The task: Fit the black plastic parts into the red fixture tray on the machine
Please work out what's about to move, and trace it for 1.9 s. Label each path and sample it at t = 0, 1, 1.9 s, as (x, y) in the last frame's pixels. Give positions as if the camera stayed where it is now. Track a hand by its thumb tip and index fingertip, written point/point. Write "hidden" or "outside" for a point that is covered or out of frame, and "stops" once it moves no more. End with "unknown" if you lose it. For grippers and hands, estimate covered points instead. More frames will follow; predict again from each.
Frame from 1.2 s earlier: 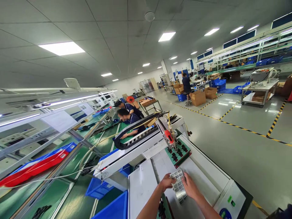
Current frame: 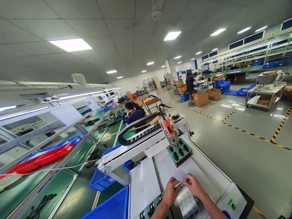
left hand: (180, 189)/(182, 187) (181, 182)/(180, 179) (180, 183)/(179, 189)
right hand: (185, 182)/(184, 183) (187, 182)/(183, 172) (183, 183)/(178, 168)

